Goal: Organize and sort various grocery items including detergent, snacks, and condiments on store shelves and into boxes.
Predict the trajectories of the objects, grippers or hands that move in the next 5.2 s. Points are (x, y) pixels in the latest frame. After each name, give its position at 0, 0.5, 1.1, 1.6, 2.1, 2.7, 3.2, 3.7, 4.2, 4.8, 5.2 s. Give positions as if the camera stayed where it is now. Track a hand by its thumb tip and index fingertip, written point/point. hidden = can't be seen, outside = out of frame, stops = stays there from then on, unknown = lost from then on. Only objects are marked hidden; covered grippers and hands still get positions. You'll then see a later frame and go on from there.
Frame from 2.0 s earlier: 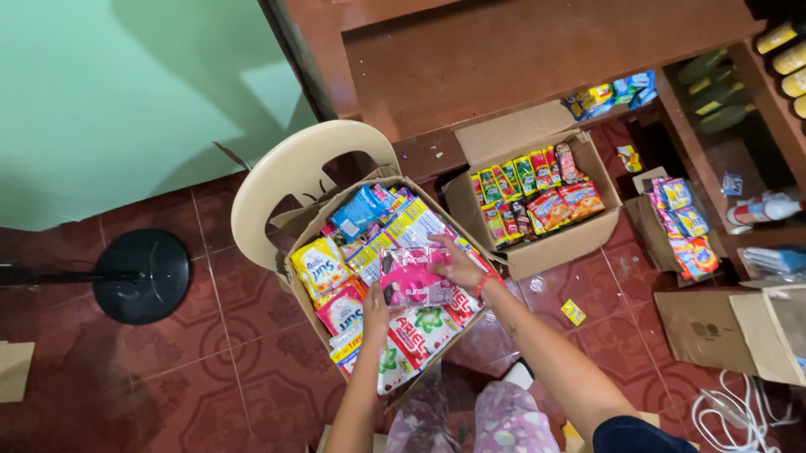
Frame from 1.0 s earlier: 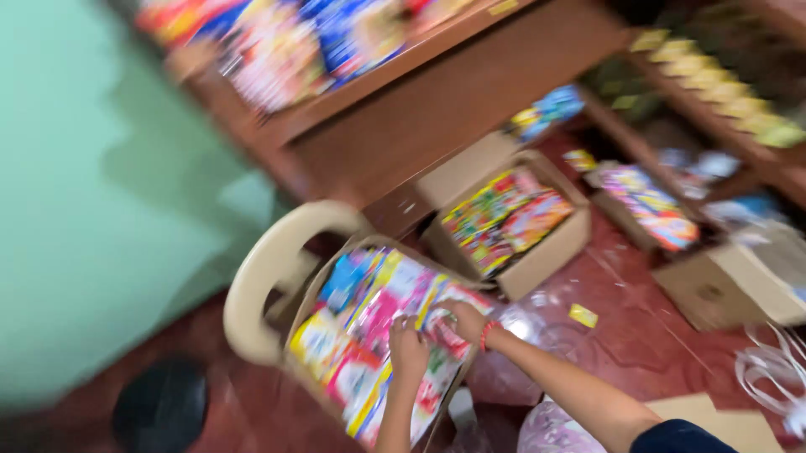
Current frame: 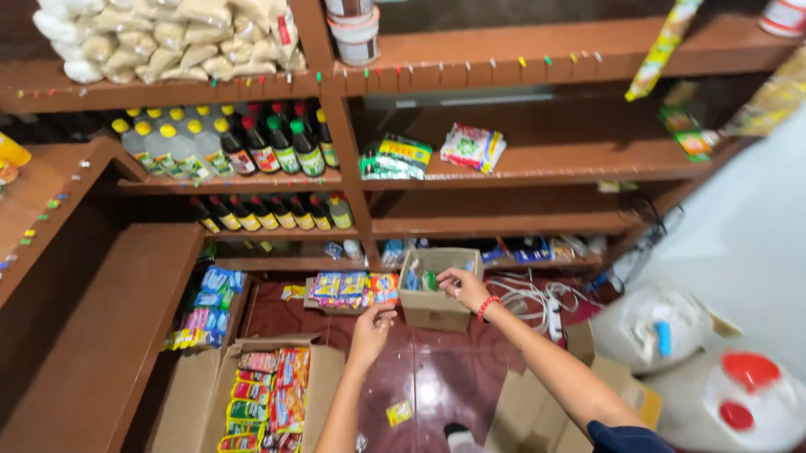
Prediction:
green Sunsilk sachet pack with yellow FREE band: (402, 156) (402, 156) (386, 170) (369, 237) (370, 250) (313, 394) outside outside outside outside outside
green Sunsilk sachet pack: (374, 165) (374, 165) (374, 165) (388, 164) (397, 170) (333, 351) outside outside outside outside outside
left hand: (387, 315)/(393, 306) (379, 263)/(383, 255) (346, 209)/(360, 208) (356, 235)/(344, 231) (354, 250)/(340, 244) (295, 385)/(272, 375) outside outside outside outside outside
right hand: (440, 284)/(437, 279) (413, 188)/(414, 154) (423, 168)/(413, 158) (409, 168)/(418, 162) (404, 165)/(404, 164) (345, 337)/(328, 319) outside outside outside outside outside

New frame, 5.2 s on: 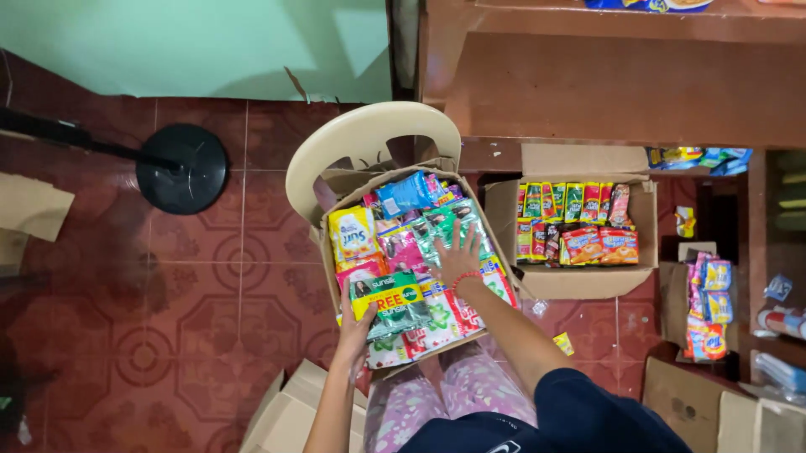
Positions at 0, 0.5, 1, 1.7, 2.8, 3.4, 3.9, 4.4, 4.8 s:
green Sunsilk sachet pack with yellow FREE band: (389, 303) (359, 288) (393, 230) (398, 200) (395, 203) (395, 203) (395, 203) hidden hidden
blue sachet bundle: (404, 195) (396, 187) (454, 197) (460, 223) (434, 190) (445, 197) (445, 197) hidden hidden
left hand: (376, 304)/(349, 277) (343, 287)/(335, 272) (369, 231)/(364, 226) (397, 229)/(402, 198) (402, 272)/(410, 241) (413, 330)/(422, 302) (506, 364)/(520, 345) outside outside
right hand: (431, 268)/(438, 238) (398, 186)/(435, 179) (453, 207)/(466, 202) (475, 196)/(476, 185) (424, 210)/(424, 171) (455, 292)/(466, 263) (550, 379)/(553, 356) outside outside

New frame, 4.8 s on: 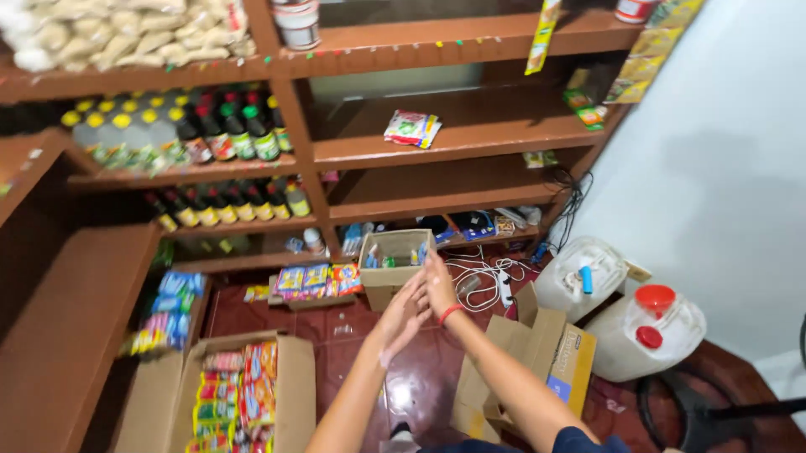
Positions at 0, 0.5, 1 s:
left hand: (408, 283)/(427, 275) (381, 223)/(390, 218) (387, 164)/(390, 161)
right hand: (429, 263)/(429, 250) (436, 218)/(435, 211) (438, 148)/(439, 155)

